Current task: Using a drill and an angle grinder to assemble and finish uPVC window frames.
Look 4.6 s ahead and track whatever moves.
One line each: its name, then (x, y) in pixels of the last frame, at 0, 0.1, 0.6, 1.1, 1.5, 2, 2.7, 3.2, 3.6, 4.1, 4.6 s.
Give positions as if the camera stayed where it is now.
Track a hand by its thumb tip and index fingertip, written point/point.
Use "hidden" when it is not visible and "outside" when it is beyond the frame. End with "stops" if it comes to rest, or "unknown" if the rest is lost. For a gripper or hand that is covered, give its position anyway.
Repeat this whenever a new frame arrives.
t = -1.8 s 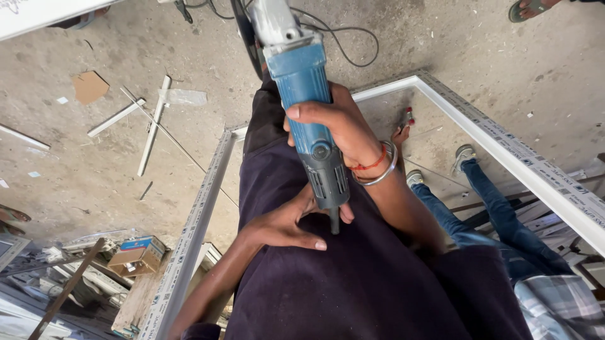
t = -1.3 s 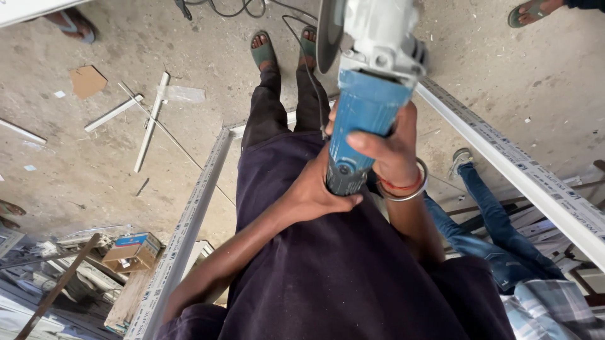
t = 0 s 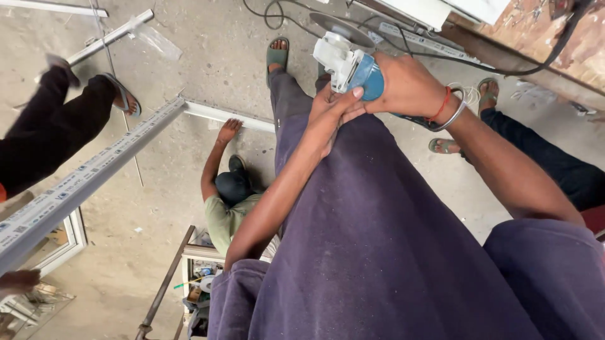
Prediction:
blue angle grinder: (364, 76) (364, 70) (374, 64) (372, 69) (376, 67) (378, 71) (381, 72) (384, 72) (382, 69) (393, 103) (368, 90)
left hand: (359, 88)/(358, 78) (359, 87)/(358, 75) (366, 81)/(368, 72) (363, 86)/(368, 70) (366, 86)/(372, 66) (366, 90)/(372, 68) (371, 90)/(379, 71) (369, 90)/(379, 71) (369, 88)/(377, 67) (373, 128)/(380, 104) (376, 119)/(363, 92)
right hand: (361, 106)/(371, 67) (361, 105)/(369, 67) (370, 95)/(379, 59) (370, 99)/(381, 60) (375, 99)/(386, 59) (377, 103)/(386, 57) (379, 104)/(393, 60) (382, 104)/(396, 63) (381, 103)/(390, 58) (390, 130)/(378, 103) (378, 112)/(349, 95)

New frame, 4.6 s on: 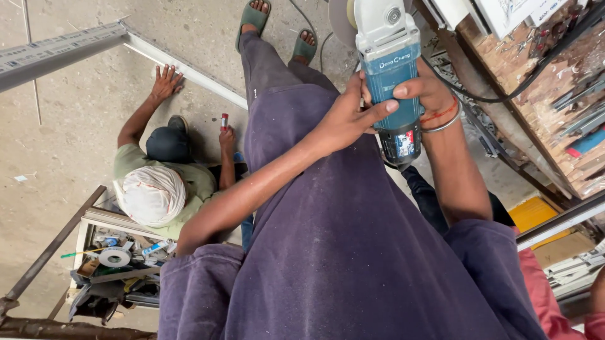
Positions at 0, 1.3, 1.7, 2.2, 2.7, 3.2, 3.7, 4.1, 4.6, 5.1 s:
blue angle grinder: (391, 68) (400, 59) (396, 76) outside outside outside outside outside outside outside
left hand: (393, 100)/(376, 72) (406, 94)/(386, 67) (402, 112)/(384, 84) (257, 47)/(243, 11) outside outside outside outside outside outside
right hand: (399, 93)/(368, 68) (409, 82)/(372, 63) (407, 101)/(370, 78) (226, 21)/(195, 2) outside outside outside outside outside outside

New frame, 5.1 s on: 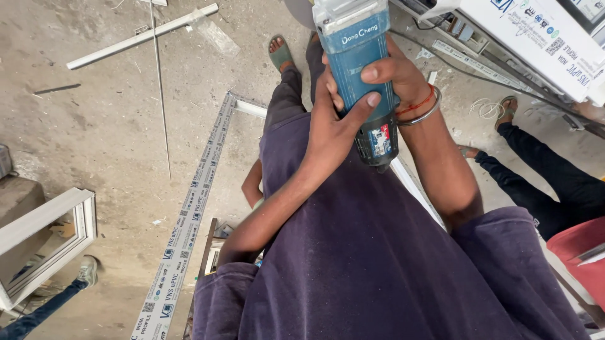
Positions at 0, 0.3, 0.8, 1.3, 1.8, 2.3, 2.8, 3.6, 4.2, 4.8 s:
blue angle grinder: (357, 53) (359, 53) (370, 49) (369, 54) (405, 38) (390, 119) (252, 18) outside outside (218, 10)
left hand: (371, 95)/(349, 68) (376, 97)/(353, 70) (389, 97)/(364, 76) (391, 104)/(370, 87) (403, 124)/(370, 41) (282, 150)/(307, 94) (123, 10)/outside outside outside outside
right hand: (368, 77)/(331, 49) (370, 78)/(332, 52) (381, 75)/(342, 63) (385, 80)/(345, 70) (401, 91)/(354, 34) (369, 121)/(381, 83) (248, 12)/outside outside outside outside

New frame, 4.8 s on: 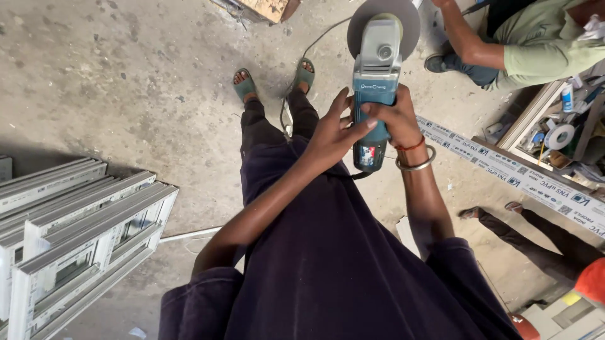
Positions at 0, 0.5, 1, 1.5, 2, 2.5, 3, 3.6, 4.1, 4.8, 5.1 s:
blue angle grinder: (376, 87) (375, 65) (375, 55) (390, 62) (390, 59) (391, 58) (398, 56) (411, 63) (424, 72) (360, 86) (357, 77)
left hand: (371, 123)/(347, 86) (385, 80)/(373, 67) (385, 68)/(375, 57) (398, 79)/(387, 69) (398, 77)/(387, 64) (402, 74)/(396, 67) (404, 74)/(401, 73) (403, 95)/(398, 77) (379, 147)/(364, 118) (341, 162)/(317, 119) (339, 157)/(316, 117)
right hand: (365, 106)/(360, 90) (365, 92)/(382, 61) (362, 85)/(385, 49) (372, 90)/(399, 55) (376, 91)/(401, 55) (379, 91)/(411, 57) (381, 91)/(415, 55) (396, 96)/(415, 68) (441, 81)/(401, 61) (368, 78)/(345, 67) (367, 69)/(344, 62)

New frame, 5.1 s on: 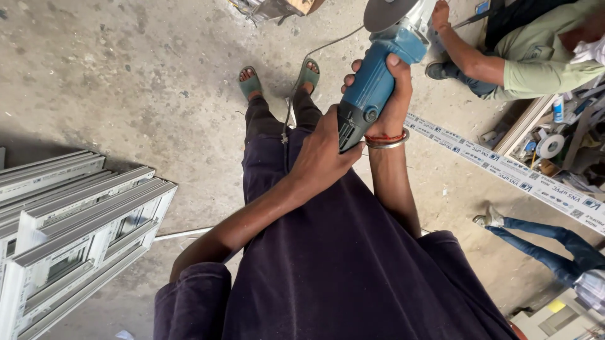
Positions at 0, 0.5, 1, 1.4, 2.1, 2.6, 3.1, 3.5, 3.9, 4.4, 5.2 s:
blue angle grinder: (383, 66) (382, 59) (383, 64) (390, 73) (430, 88) (473, 70) (447, 86) (394, 123) (303, 171) (147, 137) outside
left hand: (361, 145)/(339, 105) (360, 141)/(343, 106) (360, 144)/(343, 113) (361, 153)/(342, 115) (380, 167)/(391, 116) (429, 152)/(439, 107) (396, 164)/(390, 125) (341, 188)/(350, 147) (277, 247)/(285, 215) (173, 234)/(182, 202) outside
right hand: (396, 58)/(369, 52) (394, 51)/(371, 49) (398, 56)/(372, 52) (404, 66)/(376, 60) (443, 81)/(415, 74) (484, 66)/(456, 59) (467, 78)/(441, 70) (416, 116)/(391, 101) (313, 177)/(294, 155) (137, 140)/(123, 128) outside

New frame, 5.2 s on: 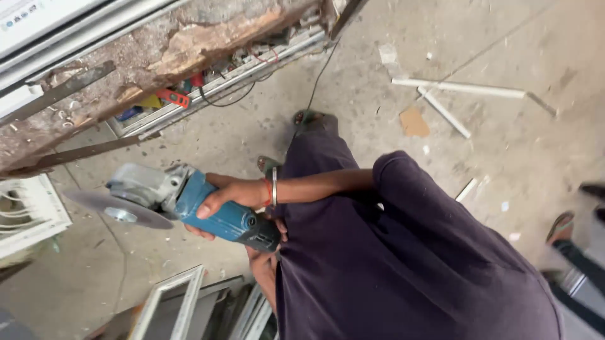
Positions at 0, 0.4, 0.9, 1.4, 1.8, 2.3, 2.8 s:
blue angle grinder: (197, 203) (173, 242) (104, 267) outside outside outside outside
left hand: (280, 237)/(266, 211) (220, 295)/(228, 254) (163, 311)/(171, 273) (21, 334)/(38, 308) outside outside outside
right hand: (204, 214)/(193, 223) (169, 264)/(150, 262) (89, 285)/(87, 289) outside outside outside outside

